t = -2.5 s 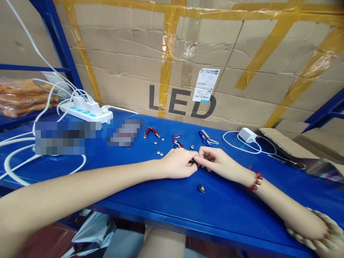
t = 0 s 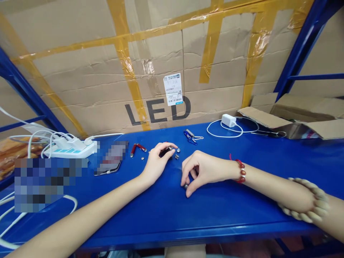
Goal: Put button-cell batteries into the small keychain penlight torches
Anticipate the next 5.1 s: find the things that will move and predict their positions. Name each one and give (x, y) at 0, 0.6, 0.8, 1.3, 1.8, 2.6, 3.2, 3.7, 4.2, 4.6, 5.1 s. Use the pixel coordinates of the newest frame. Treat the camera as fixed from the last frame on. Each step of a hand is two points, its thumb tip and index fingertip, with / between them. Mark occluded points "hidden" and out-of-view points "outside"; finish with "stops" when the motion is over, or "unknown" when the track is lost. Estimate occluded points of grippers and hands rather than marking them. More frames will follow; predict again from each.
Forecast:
black penlight torch body: (166, 150) (168, 150) (167, 151) (167, 149) (170, 151) (179, 161) (172, 153) (175, 156) (177, 161) (177, 159) (176, 157)
small black penlight end cap: (187, 186) (184, 158) (184, 157) (177, 157) (181, 149) (188, 160) (181, 151) (184, 155) (185, 160) (184, 158) (184, 155)
left hand: (174, 150)/(177, 148) (176, 146)/(180, 148) (175, 146)/(180, 150) (167, 140)/(174, 150) (177, 148)/(177, 152) (183, 160)/(187, 162) (177, 153)/(182, 152) (181, 157)/(184, 158) (181, 161)/(182, 163) (180, 160)/(180, 163) (182, 158)/(188, 151)
right hand: (188, 196)/(182, 187) (182, 164)/(182, 158) (181, 162)/(182, 158) (179, 160)/(176, 158) (182, 146)/(177, 148) (185, 161)/(189, 160) (179, 154)/(181, 152) (185, 156)/(184, 157) (184, 161)/(192, 164) (182, 163)/(192, 163) (182, 155)/(188, 159)

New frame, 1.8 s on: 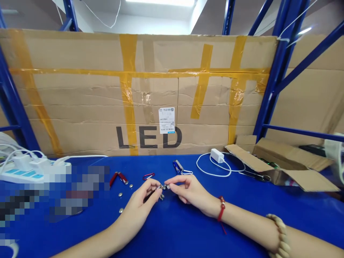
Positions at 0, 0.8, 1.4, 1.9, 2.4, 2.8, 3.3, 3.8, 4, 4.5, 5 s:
black penlight torch body: (154, 191) (163, 206) (156, 193) (159, 198) (161, 205) (161, 202) (160, 200) (159, 197) (159, 197) (163, 208) (162, 206)
small black penlight end cap: (167, 186) (174, 203) (168, 189) (170, 196) (171, 202) (170, 200) (170, 197) (169, 193) (169, 194) (173, 206) (171, 204)
left hand: (163, 188)/(162, 191) (168, 206)/(172, 208) (162, 195)/(168, 193) (166, 200)/(170, 201) (166, 206)/(166, 209) (165, 205)/(164, 208) (167, 202)/(175, 193) (164, 198)/(171, 197) (166, 198)/(172, 200) (168, 211)/(175, 214) (165, 208)/(164, 212)
right hand: (168, 186)/(163, 185) (170, 208)/(175, 204) (165, 196)/(167, 191) (170, 200)/(169, 201) (168, 207)/(178, 213) (165, 211)/(178, 211) (167, 199)/(174, 203) (166, 201)/(173, 194) (168, 200)/(168, 193) (172, 214)/(175, 214) (166, 209)/(179, 212)

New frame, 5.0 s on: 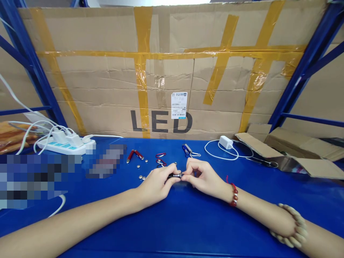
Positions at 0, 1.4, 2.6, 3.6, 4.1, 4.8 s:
right hand: (180, 176)/(190, 180) (179, 166)/(188, 174) (179, 168)/(189, 175) (179, 168)/(188, 176) stops

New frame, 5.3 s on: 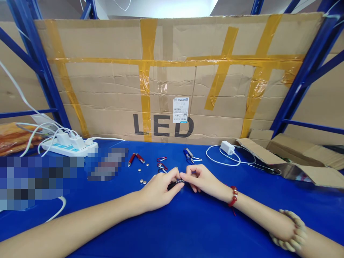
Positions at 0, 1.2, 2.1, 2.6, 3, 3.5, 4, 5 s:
black penlight torch body: (176, 182) (177, 184) (176, 185) (178, 199) (177, 197) (172, 177) (174, 172) (172, 169)
small black penlight end cap: (182, 180) hidden hidden (201, 196) (201, 196) (201, 196) (201, 196) hidden
silver button-cell battery: hidden hidden hidden (192, 206) (192, 206) (192, 206) (192, 206) (178, 188)
left hand: (183, 185)/(179, 185) (182, 186)/(180, 186) (183, 185)/(180, 187) (184, 185)/(178, 189) (183, 183)/(177, 188) (176, 166)/(174, 177) (181, 172)/(181, 173) (176, 168)/(178, 166)
right hand: (179, 176)/(190, 182) (180, 177)/(189, 184) (180, 178)/(190, 186) (179, 180)/(190, 186) (179, 180)/(190, 187) (178, 182)/(177, 179) (180, 176)/(177, 175) (179, 191)/(181, 188)

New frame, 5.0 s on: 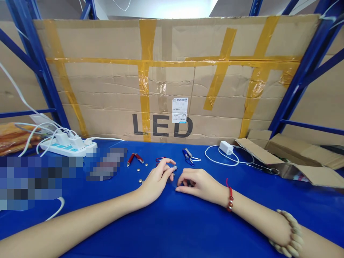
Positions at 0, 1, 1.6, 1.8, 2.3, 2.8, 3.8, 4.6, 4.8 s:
silver button-cell battery: (177, 188) (176, 180) hidden hidden hidden hidden hidden hidden hidden
left hand: (174, 167)/(176, 165) (175, 168)/(177, 166) (176, 170)/(178, 167) (176, 170)/(178, 167) (176, 171)/(178, 168) (177, 172)/(179, 169) (178, 176)/(181, 171) stops
right hand: (177, 191)/(179, 188) (180, 182)/(176, 183) stops

